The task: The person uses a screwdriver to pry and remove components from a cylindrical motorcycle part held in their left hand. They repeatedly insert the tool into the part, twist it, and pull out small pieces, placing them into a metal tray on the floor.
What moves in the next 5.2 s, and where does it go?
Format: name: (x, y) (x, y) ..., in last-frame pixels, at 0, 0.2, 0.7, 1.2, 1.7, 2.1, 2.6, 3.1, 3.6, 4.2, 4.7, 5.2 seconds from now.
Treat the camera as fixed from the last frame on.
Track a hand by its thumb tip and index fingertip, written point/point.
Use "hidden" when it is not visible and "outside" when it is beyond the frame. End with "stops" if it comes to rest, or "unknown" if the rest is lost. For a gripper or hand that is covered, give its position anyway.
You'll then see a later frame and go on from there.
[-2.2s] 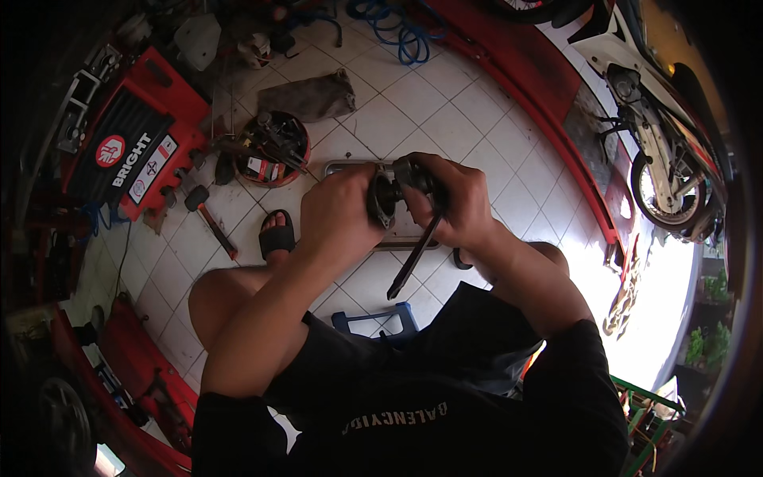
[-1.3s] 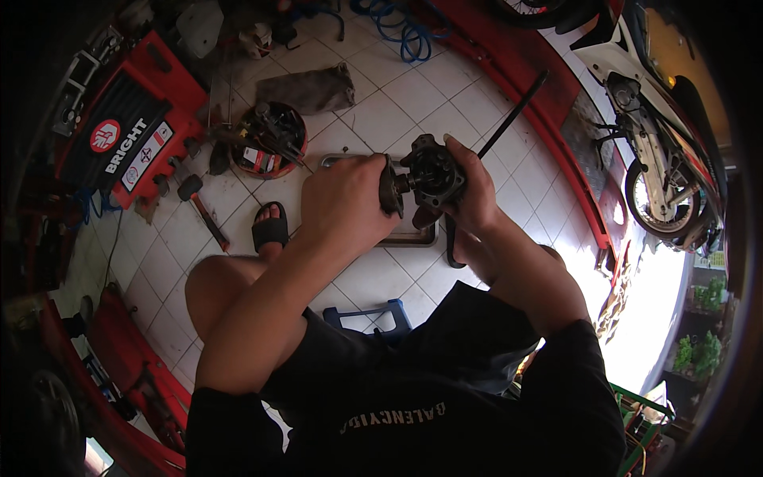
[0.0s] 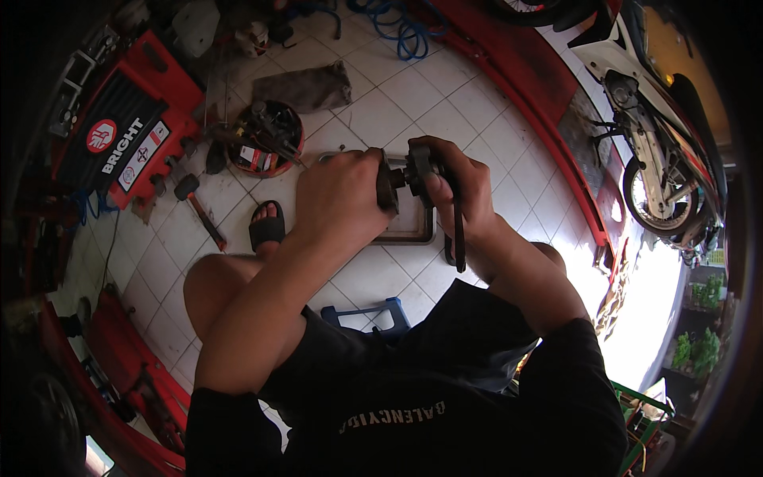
cylindrical starter motor body: (384, 185) (384, 185) (384, 181) (379, 183) (381, 184) (377, 182) (367, 179) (367, 184) (379, 185) (388, 188) (393, 196) (388, 219)
metal motor end cap: (420, 171) (417, 167) (419, 167) (410, 163) (415, 174) (415, 173) (444, 161) (445, 165) (433, 169) (416, 174) (410, 191) (413, 216)
long red-handled screwdriver: (458, 215) (455, 194) (470, 149) (440, 200) (463, 154) (464, 151) (471, 147) (475, 147) (487, 154) (455, 208) (432, 178) (436, 250)
left hand: (381, 200)/(375, 173) (383, 202)/(373, 173) (381, 203)/(368, 172) (379, 200)/(367, 170) (369, 203)/(366, 173) (371, 200)/(362, 170) (371, 196)/(362, 158) (367, 201)/(363, 153) (374, 203)/(370, 157) (386, 208)/(378, 169) (387, 210)/(383, 176) (407, 242)/(394, 209)
right hand: (424, 177)/(419, 145) (424, 172)/(421, 143) (443, 135)/(412, 153) (418, 168)/(414, 145) (430, 145)/(412, 168) (431, 140)/(404, 160) (455, 127)/(410, 153) (461, 128)/(412, 154) (454, 140)/(414, 152) (413, 184)/(420, 156) (410, 187)/(414, 166) (410, 226)/(404, 182)

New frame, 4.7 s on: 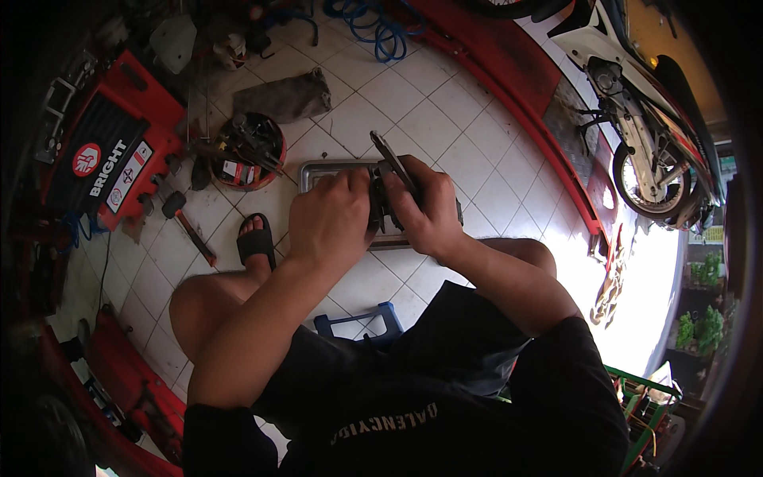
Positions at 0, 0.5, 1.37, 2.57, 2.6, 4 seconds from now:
cylindrical starter motor body: (371, 203) (367, 227) (357, 207) (355, 207) (354, 208) (350, 225)
metal motor end cap: (386, 197) (389, 223) (380, 209) (383, 207) (382, 208) (378, 225)
long red-handled screwdriver: (408, 181) (414, 256) (434, 249) (427, 255) (426, 255) (433, 271)
left hand: (365, 217)/(359, 183) (387, 249)/(371, 216) (363, 226)/(359, 191) (350, 225)/(347, 190) (351, 227)/(347, 191) (360, 247)/(355, 210)
right hand: (385, 192)/(390, 171) (387, 233)/(378, 188) (407, 241)/(391, 180) (389, 242)/(384, 179) (389, 243)/(382, 180) (399, 254)/(394, 198)

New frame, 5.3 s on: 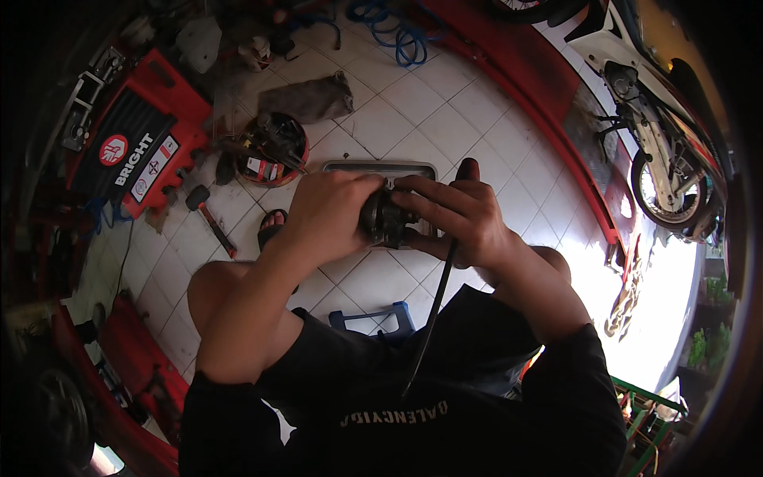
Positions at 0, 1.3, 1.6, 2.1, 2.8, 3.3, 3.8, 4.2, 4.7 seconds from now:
cylindrical starter motor body: (370, 216) (372, 222) (355, 215) (368, 218) (374, 233) (380, 237) (376, 235) (378, 235) (350, 167)
metal motor end cap: (393, 217) (416, 221) (426, 214) (410, 216) (394, 229) (399, 234) (396, 235) (395, 236) (373, 161)
long red-handled screwdriver: (449, 260) (487, 247) (501, 226) (487, 219) (446, 250) (428, 266) (429, 267) (425, 270) (460, 158)
left hand: (377, 230)/(377, 196) (369, 238)/(363, 209) (362, 240)/(351, 210) (365, 236)/(361, 204) (365, 244)/(366, 213) (376, 248)/(375, 219) (380, 263)/(376, 229) (380, 261)/(375, 230) (375, 197)/(371, 163)
right hand: (416, 233)/(401, 200) (416, 244)/(416, 185) (423, 247)/(419, 178) (411, 252)/(406, 188) (391, 264)/(386, 197) (395, 265)/(397, 208) (416, 258)/(391, 206) (412, 263)/(393, 208) (421, 188)/(428, 111)

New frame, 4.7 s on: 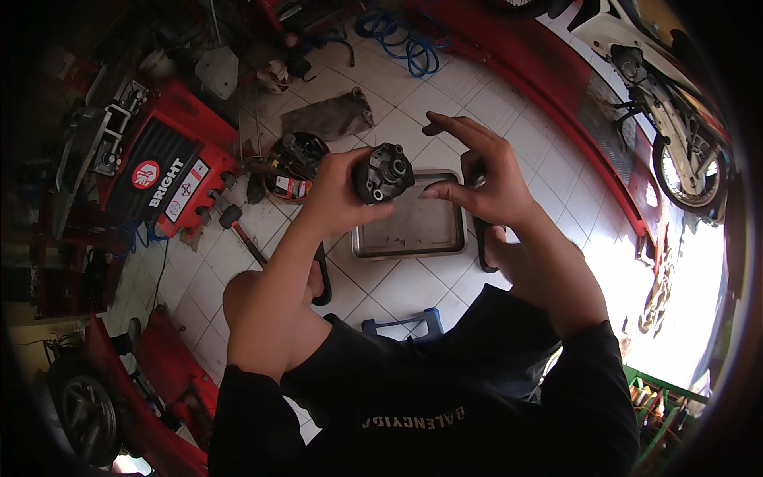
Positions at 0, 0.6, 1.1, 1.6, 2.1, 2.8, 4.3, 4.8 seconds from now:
cylindrical starter motor body: (367, 178) (318, 180) (289, 177) (265, 172) (283, 168) (267, 178) (350, 184) (347, 188)
metal motor end cap: (387, 171) (334, 175) (265, 155) (248, 148) (262, 136) (255, 143) (323, 147) (322, 151)
long red-handled screwdriver: (465, 161) (440, 150) (427, 183) (430, 141) (435, 238) (399, 232) (422, 120) (424, 125)
left hand: (391, 204)/(387, 173) (360, 190)/(343, 155) (290, 148)/(290, 151) (226, 139)/(272, 147) (246, 126)/(274, 124) (215, 150)/(272, 126) (310, 142)/(341, 119) (306, 153)/(333, 118)
right hand: (432, 192)/(431, 120) (430, 181)/(425, 162) (440, 192)/(429, 181) (430, 160)/(426, 145) (432, 250)/(438, 249) (407, 235)/(407, 238) (361, 156)/(368, 147) (357, 168)/(363, 158)

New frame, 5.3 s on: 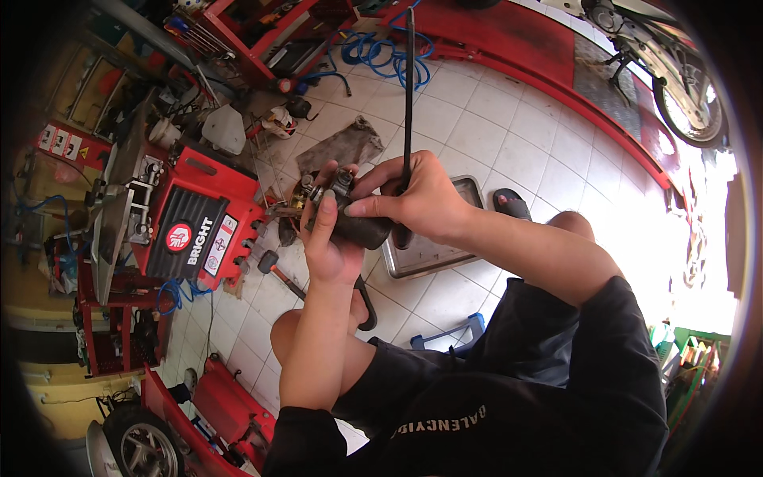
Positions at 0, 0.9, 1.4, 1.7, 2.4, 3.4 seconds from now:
cylindrical starter motor body: (360, 227) (355, 220) (368, 224) (375, 232) (375, 226) (337, 208)
metal motor end cap: (333, 194) (323, 197) (338, 192) (351, 192) (355, 188) (307, 191)
long red-handled screwdriver: (408, 149) (405, 167) (395, 187) (378, 210) (380, 224) (439, 131)
left hand: (325, 199)/(332, 164) (329, 215)/(316, 162) (328, 202)/(338, 166) (339, 202)/(356, 172) (340, 196)/(356, 165) (295, 189)/(316, 164)
right hand: (357, 209)/(361, 199) (359, 206)/(360, 193) (362, 204)/(366, 183) (369, 212)/(374, 195) (378, 210)/(384, 194) (399, 152)/(404, 146)

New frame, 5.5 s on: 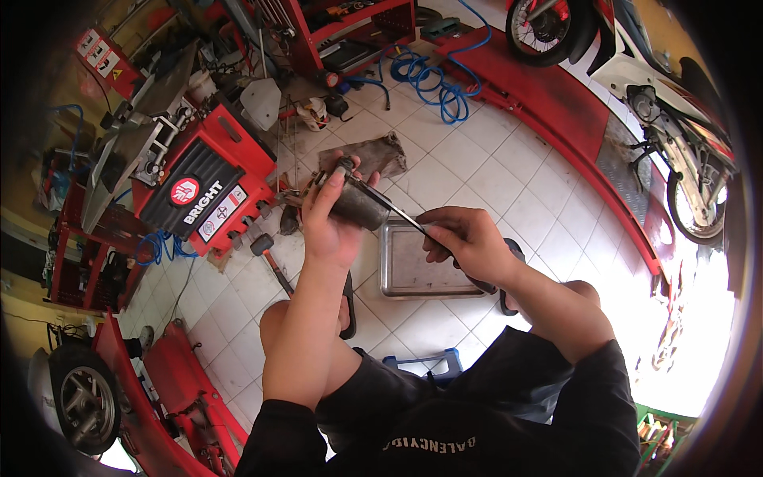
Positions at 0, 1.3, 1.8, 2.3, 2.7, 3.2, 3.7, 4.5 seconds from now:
cylindrical starter motor body: (356, 205) (382, 211) (382, 212) (383, 212) (384, 213) (386, 212) (386, 213) (395, 219)
metal motor end cap: (330, 182) (356, 186) (356, 187) (356, 188) (358, 188) (360, 186) (360, 187) (363, 201)
long red-handled screwdriver: (420, 228) (440, 235) (443, 235) (444, 235) (442, 232) (444, 239) (441, 239) (449, 238)
left hand: (336, 177)/(342, 154) (367, 177)/(371, 161) (368, 178)/(372, 163) (370, 179)/(374, 163) (367, 178)/(374, 161) (369, 179)/(376, 161) (367, 179)/(374, 163) (387, 200)/(358, 165)
right hand: (425, 239)/(419, 218) (429, 235)/(424, 216) (427, 233)/(425, 215) (428, 230)/(425, 218) (433, 225)/(427, 216) (428, 233)/(429, 221) (428, 234)/(426, 223) (436, 238)/(433, 215)

